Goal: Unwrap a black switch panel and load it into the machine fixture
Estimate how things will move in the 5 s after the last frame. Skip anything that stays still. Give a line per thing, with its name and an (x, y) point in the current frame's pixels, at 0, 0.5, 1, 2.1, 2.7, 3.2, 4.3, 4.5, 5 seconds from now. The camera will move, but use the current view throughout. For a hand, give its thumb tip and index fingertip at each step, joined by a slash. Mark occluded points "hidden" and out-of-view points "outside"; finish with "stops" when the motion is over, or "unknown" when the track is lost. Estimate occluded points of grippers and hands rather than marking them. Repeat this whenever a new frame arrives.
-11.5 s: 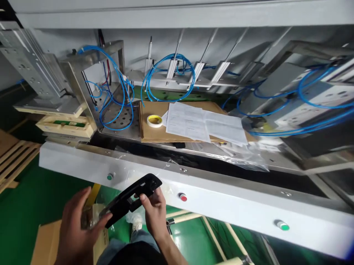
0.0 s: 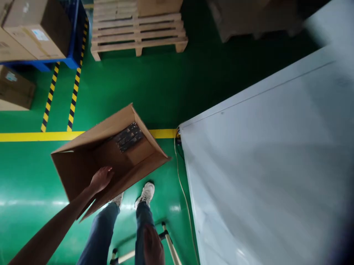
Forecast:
black switch panel: (131, 143) (133, 144) (120, 163) outside outside outside outside outside outside
clear plastic wrapper: (131, 143) (133, 144) (120, 163) outside outside outside outside outside outside
left hand: (113, 171)/(112, 169) (127, 156)/(124, 150) (117, 164)/(113, 169) outside outside outside outside outside outside

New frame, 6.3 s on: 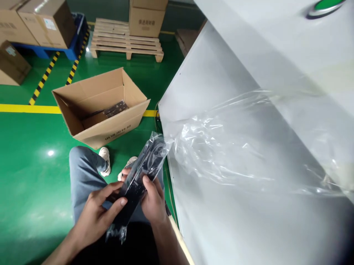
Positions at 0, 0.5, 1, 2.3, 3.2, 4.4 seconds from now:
black switch panel: (137, 184) (135, 179) (134, 178) (122, 183) (116, 185) (110, 174)
clear plastic wrapper: (139, 180) (138, 175) (136, 173) (125, 178) (118, 183) (112, 175)
left hand: (123, 197)/(127, 185) (125, 201)/(123, 190) (122, 193)/(124, 184) (113, 186)/(114, 181) (109, 176)/(112, 180) (105, 164)/(107, 174)
right hand: (143, 173)/(130, 169) (135, 176)/(136, 160) unknown

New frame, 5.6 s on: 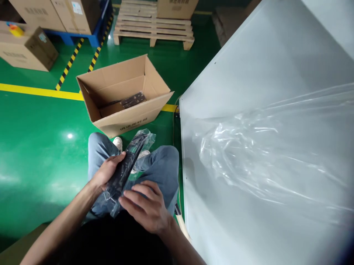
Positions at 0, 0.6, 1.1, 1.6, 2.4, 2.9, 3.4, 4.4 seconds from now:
black switch panel: (124, 171) (124, 165) (130, 165) (133, 167) (126, 174) (125, 182) (135, 173) (122, 161)
clear plastic wrapper: (126, 172) (126, 168) (134, 167) (133, 165) (136, 175) (143, 182) (152, 175) (138, 158)
left hand: (126, 153)/(130, 162) (121, 149)/(124, 163) (124, 157)/(125, 158) (130, 157)/(131, 158) (127, 155)/(134, 165) (125, 160)/(138, 167) (139, 180)/(139, 171) (124, 156)/(122, 154)
right hand: (125, 199)/(120, 200) (136, 198)/(137, 183) (146, 168)/(143, 162) (140, 170)/(135, 166) (149, 162)/(155, 150) (173, 151)/(164, 155) (173, 151)/(168, 152) (160, 167)/(159, 155)

